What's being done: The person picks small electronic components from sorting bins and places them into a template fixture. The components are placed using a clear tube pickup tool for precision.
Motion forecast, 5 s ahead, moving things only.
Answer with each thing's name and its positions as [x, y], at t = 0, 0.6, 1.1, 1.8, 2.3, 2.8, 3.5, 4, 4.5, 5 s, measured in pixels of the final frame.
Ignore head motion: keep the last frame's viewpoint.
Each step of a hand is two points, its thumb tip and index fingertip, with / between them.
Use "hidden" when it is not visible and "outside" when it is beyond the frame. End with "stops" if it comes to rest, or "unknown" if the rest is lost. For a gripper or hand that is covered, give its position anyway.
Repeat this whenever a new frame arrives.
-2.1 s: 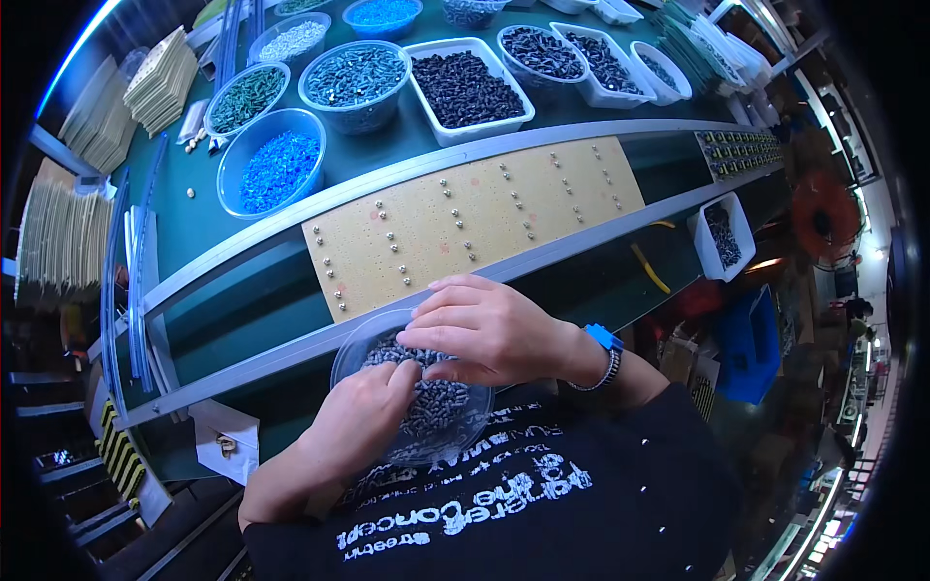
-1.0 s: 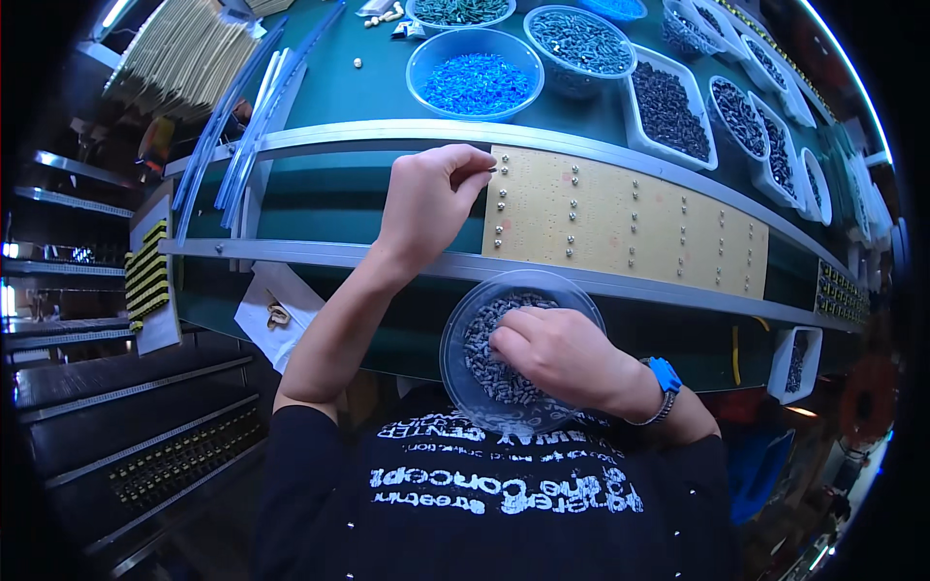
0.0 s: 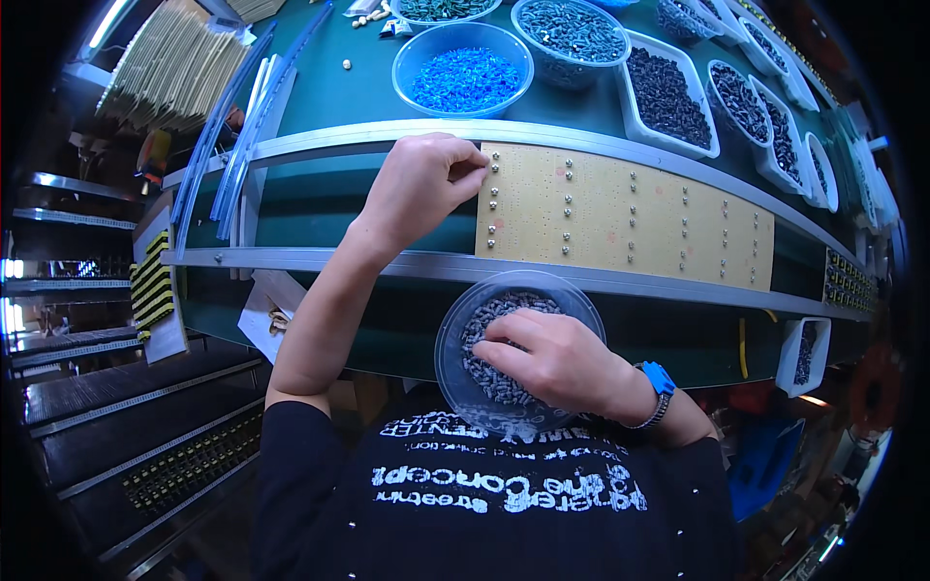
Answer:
small gray component: hidden hidden [545, 254] [564, 168] [564, 169] [564, 172] stops
left hand: [478, 173]/[483, 162] [478, 174]/[481, 165] [479, 173]/[480, 161] [518, 351]/[515, 348] [531, 360]/[524, 354] [529, 353]/[544, 343] [463, 208]/[468, 196] [467, 208]/[473, 194] [476, 216]/[477, 197] [520, 356]/[530, 342]
right hand: [497, 355]/[487, 346] [498, 355]/[485, 345] [553, 270]/[544, 246] [571, 172]/[577, 174] [575, 173]/[575, 169] [570, 177]/[570, 168] [502, 347]/[506, 343] [503, 354]/[511, 355] [510, 358]/[506, 356] [575, 211]/[578, 205]

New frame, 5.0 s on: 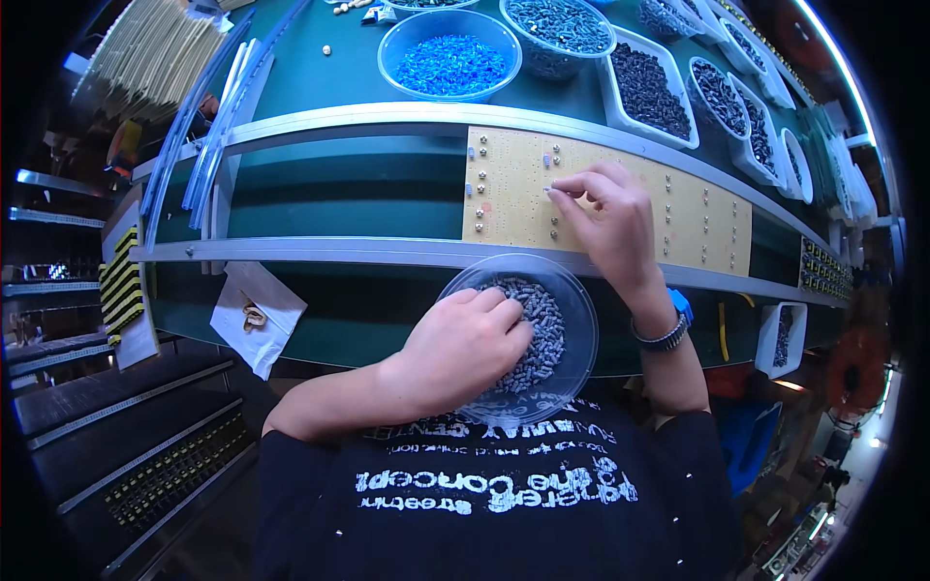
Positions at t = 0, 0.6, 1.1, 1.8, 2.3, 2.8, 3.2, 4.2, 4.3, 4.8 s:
left hand: [508, 342]/[518, 328] [513, 341]/[518, 332] [511, 344]/[523, 336] [447, 231]/[456, 217] [446, 231]/[452, 218] [450, 232]/[458, 219] [451, 233]/[457, 222] [491, 371]/[486, 361] [478, 369]/[474, 367] [463, 360]/[462, 355]
right hand: [561, 196]/[563, 190] [560, 195]/[565, 197] [559, 200]/[561, 195] [496, 335]/[499, 333] [489, 335]/[495, 335] [494, 343]/[485, 331] [496, 344]/[485, 331] [561, 240]/[559, 232] [562, 234]/[562, 227] [558, 230]/[563, 236]

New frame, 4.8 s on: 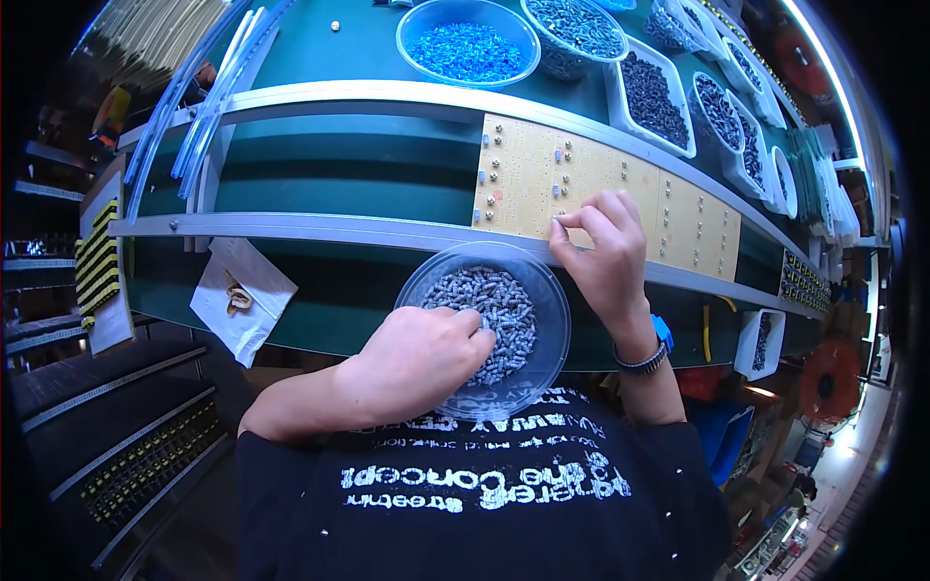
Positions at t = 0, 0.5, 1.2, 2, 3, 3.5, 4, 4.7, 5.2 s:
tan circuit board panel: [629, 200] [629, 200] [629, 200] [595, 204] [588, 196] stops
small gray component: [554, 219] [553, 227] [552, 227] [478, 215] stops
small gray component: hidden hidden hidden hidden hidden hidden [633, 249] [616, 167] [618, 172]
left hand: [462, 353]/[460, 347] [488, 349]/[488, 342] [483, 344]/[494, 334] [599, 362]/[622, 358] [535, 156]/[535, 151] [540, 157]/[537, 153] [555, 230]/[560, 181] [530, 331]/[533, 325] [554, 322]/[562, 310]
right hand: [562, 226]/[567, 232] [563, 228]/[567, 232] [558, 233]/[558, 224] [718, 260]/[735, 257] [556, 336]/[561, 336] [561, 347]/[560, 345] [616, 266]/[619, 253] [620, 172]/[625, 176] [623, 181]/[624, 180]

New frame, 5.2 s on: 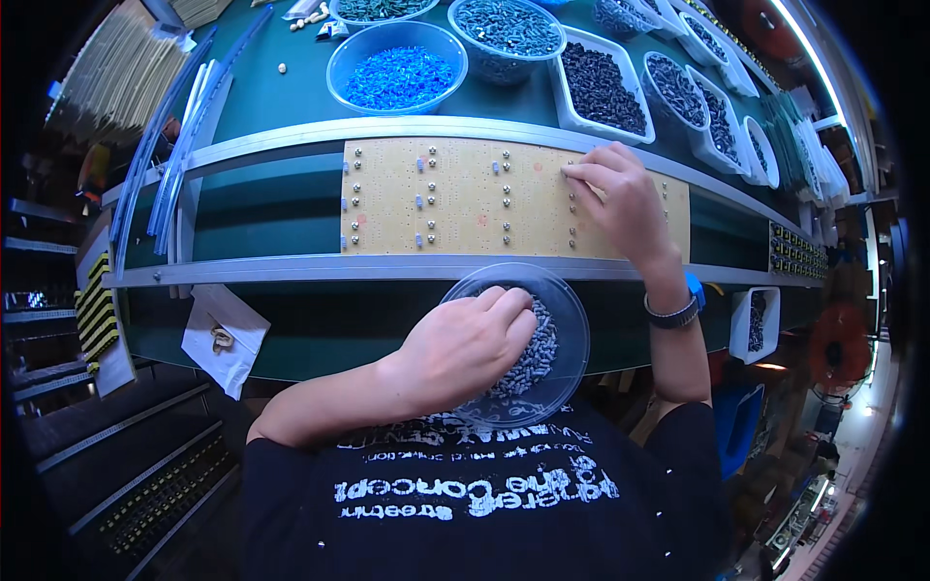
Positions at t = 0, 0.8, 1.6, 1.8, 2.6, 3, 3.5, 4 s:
left hand: [511, 333]/[518, 320] [506, 338]/[515, 331] [474, 207]/[478, 197] [471, 207]/[470, 199] [478, 212]/[475, 202] [485, 318]/[492, 299] [498, 347]/[503, 337] [501, 347]/[505, 338]
right hand: [572, 180]/[573, 179] [564, 171]/[568, 173] [474, 347]/[475, 340] [471, 348]/[479, 345] [483, 357]/[488, 356] [579, 231]/[574, 219] [571, 210]/[572, 206] [570, 210]/[574, 211]

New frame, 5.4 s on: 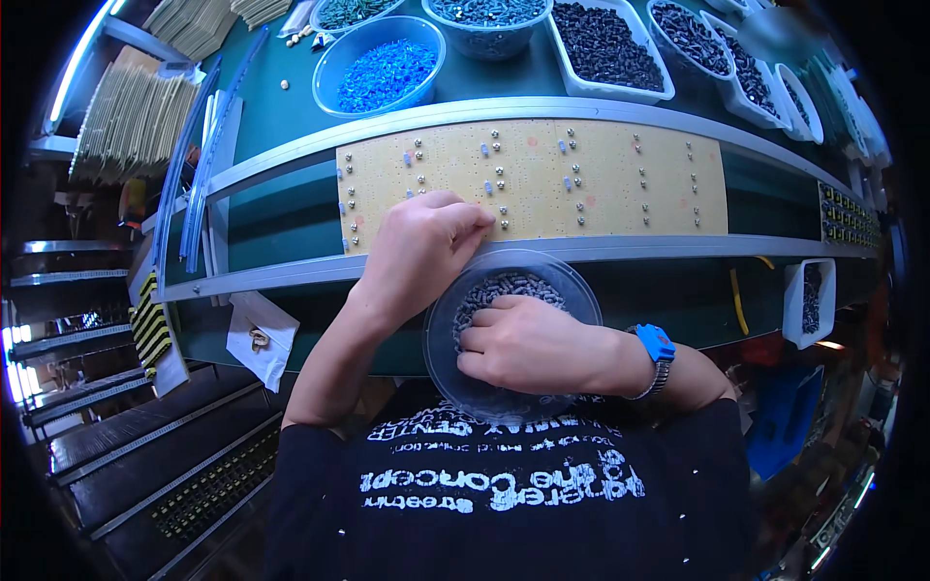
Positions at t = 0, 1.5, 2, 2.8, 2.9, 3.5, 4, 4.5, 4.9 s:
tan circuit board panel: [543, 179] [543, 179] [543, 179] [543, 179] [543, 179] [544, 182] [495, 181] stops
small gray component: [493, 222] [415, 236] stops
small gray component: hidden hidden [545, 269] [568, 216] [569, 219] [495, 229] stops
small gray component: hidden hidden hidden hidden hidden hidden [539, 185] [552, 139] [560, 143]
left hand: [475, 231]/[483, 219] [517, 341]/[526, 324] [528, 323]/[523, 311] [509, 339]/[519, 329] [509, 340]/[520, 329] [522, 334]/[529, 324] [519, 199]/[533, 180] [538, 147]/[541, 134] [540, 152]/[545, 140]
right hand: [484, 357]/[484, 353] [518, 341]/[504, 290] [555, 285]/[552, 272] [585, 223]/[588, 221] [585, 222]/[588, 220] [705, 205]/[734, 178] [613, 275]/[643, 219] [520, 332]/[520, 328] [515, 340]/[515, 336]

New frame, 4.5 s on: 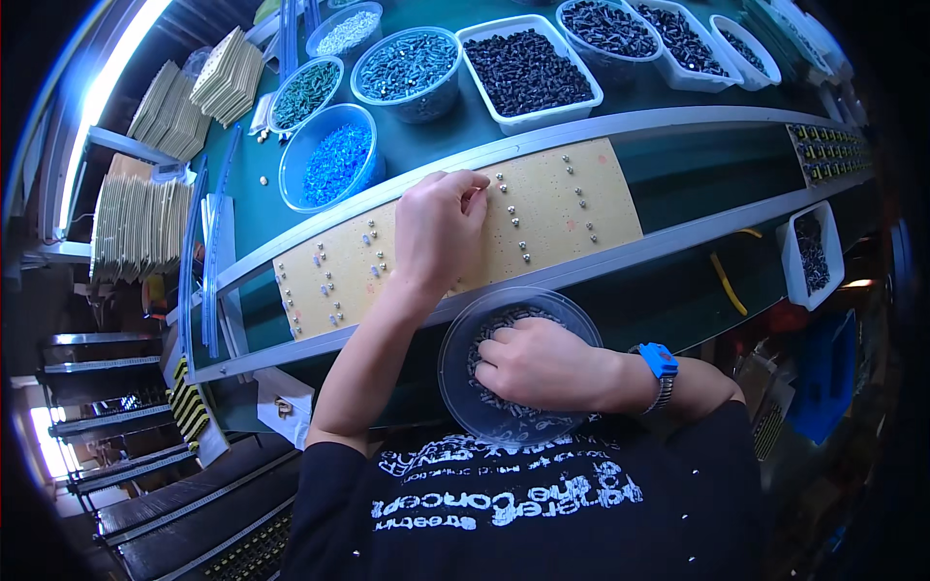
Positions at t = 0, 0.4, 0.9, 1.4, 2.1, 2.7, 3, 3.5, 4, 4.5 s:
small gray component: hidden hidden hidden [567, 182] [570, 159] [575, 165] [573, 167] [563, 175] stops
small gray component: hidden hidden hidden hidden hidden hidden hidden [510, 344] [500, 220] [506, 227]
left hand: [478, 196]/[478, 182] [480, 199]/[483, 187] [490, 199]/[487, 191] [525, 355]/[519, 346] [501, 373]/[494, 371] [501, 375]/[505, 368] [499, 373]/[501, 370] [491, 359]/[499, 348] [487, 235]/[491, 224] [493, 237]/[496, 229]
right hand: [497, 369]/[498, 365] [494, 377]/[495, 373] [493, 383]/[487, 378] [578, 208]/[565, 193] [577, 165]/[577, 162] [583, 170]/[579, 164] [581, 165]/[578, 162] [561, 207]/[549, 196] [472, 380]/[467, 372] [471, 392]/[468, 386]

